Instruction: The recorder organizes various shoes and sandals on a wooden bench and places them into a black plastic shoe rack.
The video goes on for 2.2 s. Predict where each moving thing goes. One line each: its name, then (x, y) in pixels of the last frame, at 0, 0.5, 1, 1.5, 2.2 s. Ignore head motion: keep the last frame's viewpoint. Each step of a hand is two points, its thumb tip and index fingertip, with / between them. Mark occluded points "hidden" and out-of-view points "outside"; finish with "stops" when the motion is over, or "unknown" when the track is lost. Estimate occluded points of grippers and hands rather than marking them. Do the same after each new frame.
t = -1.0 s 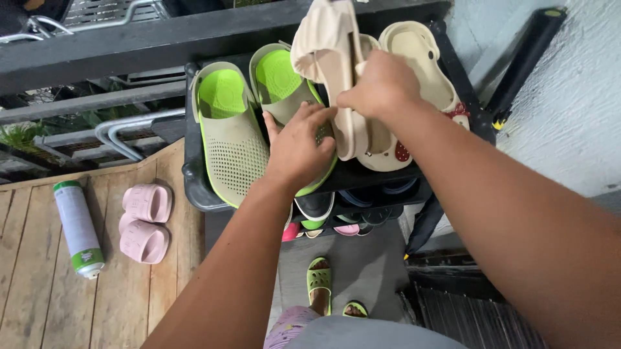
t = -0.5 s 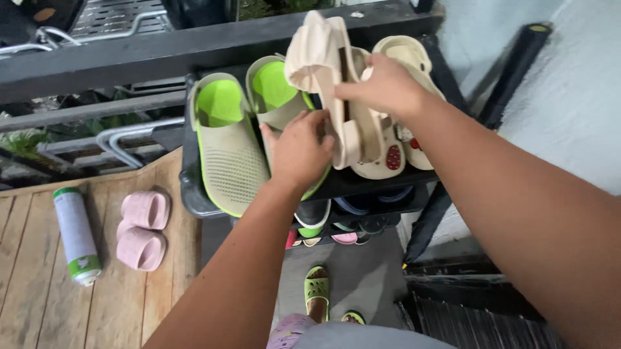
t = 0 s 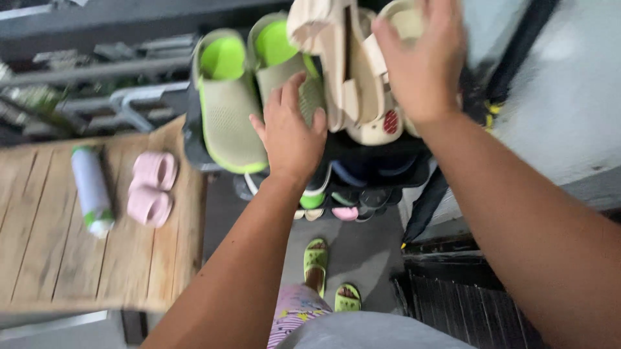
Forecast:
left hand: (320, 116)/(302, 76) (264, 272)/(249, 249) outside outside outside
right hand: (373, 33)/(408, 8) (249, 236)/(239, 236) (145, 339)/(154, 333) outside outside

